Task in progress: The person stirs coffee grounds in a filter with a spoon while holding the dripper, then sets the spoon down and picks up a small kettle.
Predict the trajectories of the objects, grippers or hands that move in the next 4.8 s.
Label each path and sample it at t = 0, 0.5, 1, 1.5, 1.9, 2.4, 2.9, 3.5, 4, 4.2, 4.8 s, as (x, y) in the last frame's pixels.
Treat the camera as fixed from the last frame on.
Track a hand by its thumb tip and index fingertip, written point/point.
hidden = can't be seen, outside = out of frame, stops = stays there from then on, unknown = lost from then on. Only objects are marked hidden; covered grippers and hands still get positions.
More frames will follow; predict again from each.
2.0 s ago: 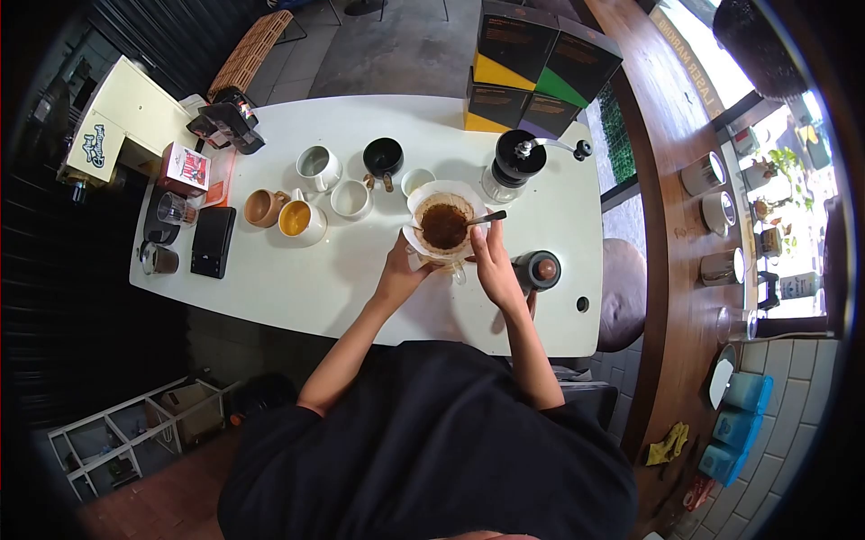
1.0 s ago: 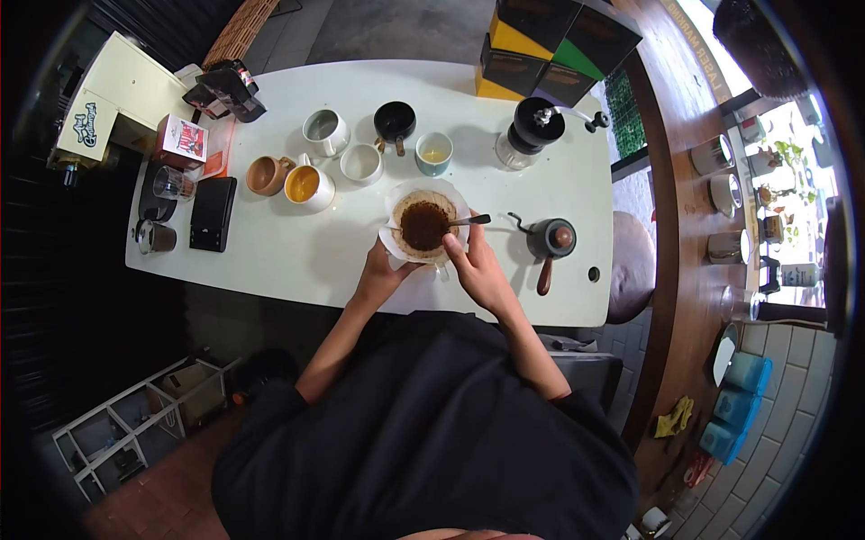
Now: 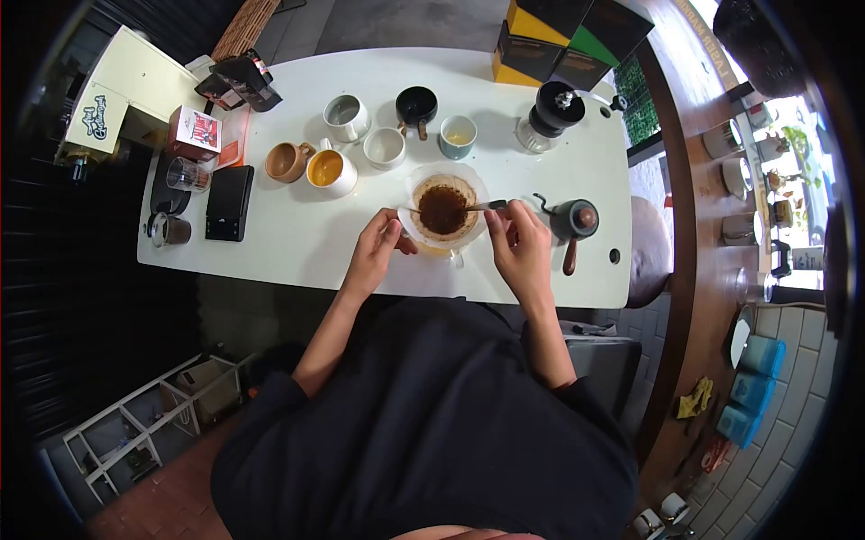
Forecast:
metal spoon with black handle: (480, 207) (475, 205) (461, 210) (461, 202) (458, 204) (456, 211) (461, 208) stops
left hand: (398, 220)/(410, 223) (413, 221)/(420, 234) (416, 222)/(422, 242) (418, 221)/(426, 240) (416, 222)/(424, 242) (417, 224)/(426, 242) (417, 226)/(425, 245) (411, 231)/(429, 230) (417, 234)/(432, 227) stops
right hand: (487, 214)/(501, 223) (483, 213)/(481, 206) (473, 221)/(468, 211) (481, 225)/(471, 211) (478, 225)/(468, 213) (476, 226)/(469, 216) (482, 229)/(471, 218) (477, 219)/(470, 212) (475, 219)/(470, 213) (476, 218)/(471, 212) (480, 214)/(474, 206)

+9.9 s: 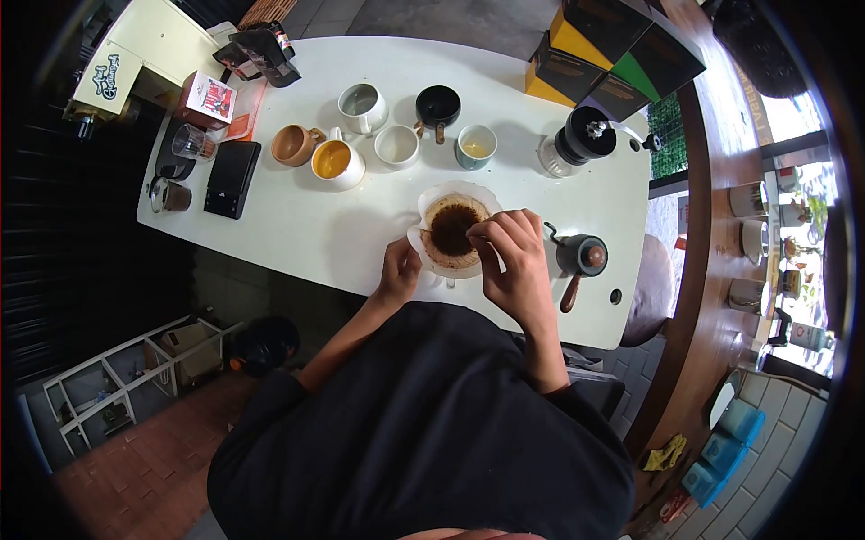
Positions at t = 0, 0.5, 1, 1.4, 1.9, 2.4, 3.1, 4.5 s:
metal spoon with black handle: (468, 235) (468, 235) (469, 235) (464, 234) (466, 234) (465, 233) (468, 242) (483, 250)
left hand: (416, 250)/(429, 245) (415, 248)/(428, 246) (414, 251)/(425, 243) (415, 249)/(429, 245) (416, 249)/(430, 244) (416, 250)/(429, 245) (415, 252)/(429, 238) (418, 271)/(428, 249)
right hand: (480, 245)/(477, 238) (483, 245)/(478, 239) (482, 243)/(478, 236) (482, 246)/(478, 238) (480, 244)/(477, 237) (482, 246)/(477, 238) (485, 256)/(481, 246) (489, 263)/(494, 255)

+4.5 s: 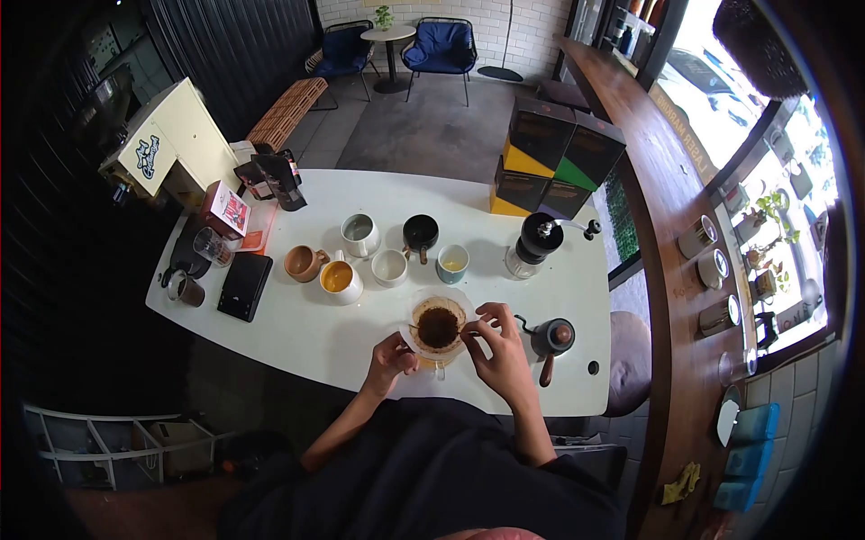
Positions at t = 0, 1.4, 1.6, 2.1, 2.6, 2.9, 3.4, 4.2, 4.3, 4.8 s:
metal spoon with black handle: (461, 332) (464, 335) (466, 337) (466, 336) (471, 314) (470, 311) (474, 299) (474, 308) stops
dripper with paper filter and coffee grounds: (437, 324) (437, 324) (437, 324) (438, 321) (447, 298) stops
glass coffee server: (435, 360) (435, 360) (434, 361) (436, 355) (442, 332) stops
left hand: (412, 357)/(419, 343) (435, 376)/(412, 327) (437, 372)/(418, 326) (443, 364)/(427, 326) (447, 346)/(428, 305) (425, 352)/(395, 305) (413, 312)/(412, 302) (422, 315)/(420, 303) (422, 316)/(423, 306) (421, 316)/(424, 313)
right hand: (467, 342)/(469, 334) (471, 344)/(474, 336) (473, 345)/(475, 337) (474, 345)/(476, 337) (478, 322)/(481, 316) (477, 318)/(483, 314) (484, 311)/(490, 306) (481, 308)/(487, 306) (486, 306)/(492, 305) (491, 310)/(491, 317)

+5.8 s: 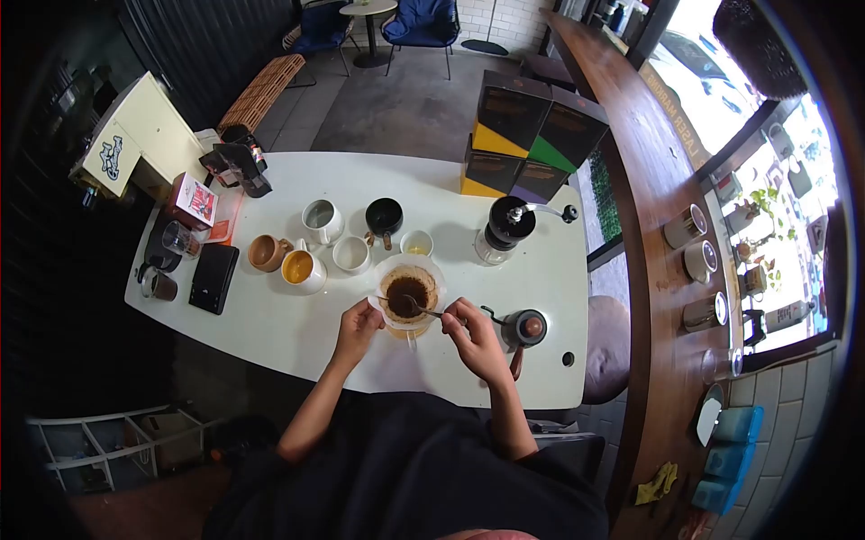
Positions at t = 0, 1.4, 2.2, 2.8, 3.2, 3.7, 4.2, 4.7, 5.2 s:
right hand: (445, 317)/(447, 324) (426, 328)/(434, 335) (432, 324)/(434, 322) stops

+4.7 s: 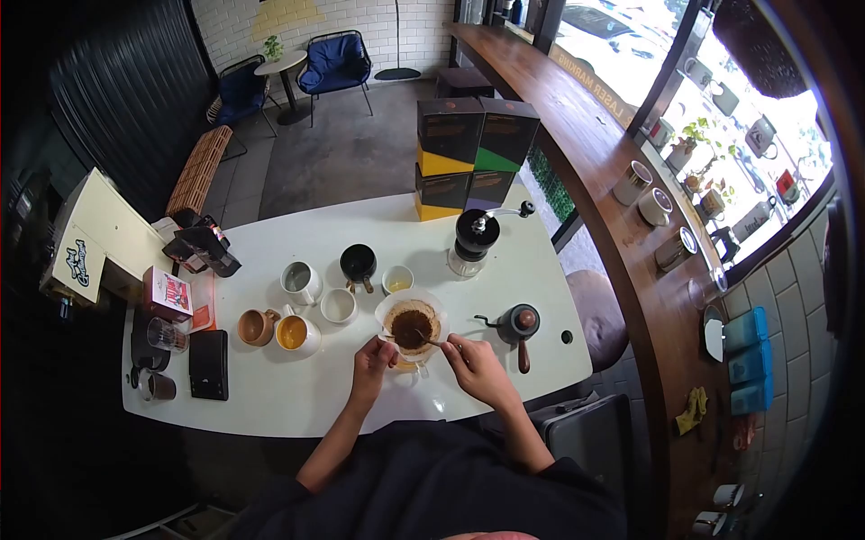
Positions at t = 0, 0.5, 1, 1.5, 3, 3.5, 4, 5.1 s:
right hand: (443, 344)/(451, 353) (444, 341)/(452, 351) (440, 348)/(446, 350) (443, 349)/(452, 352) (430, 350)/(430, 341) (428, 350)/(433, 343) (428, 355)/(432, 349) (442, 342)/(446, 340)

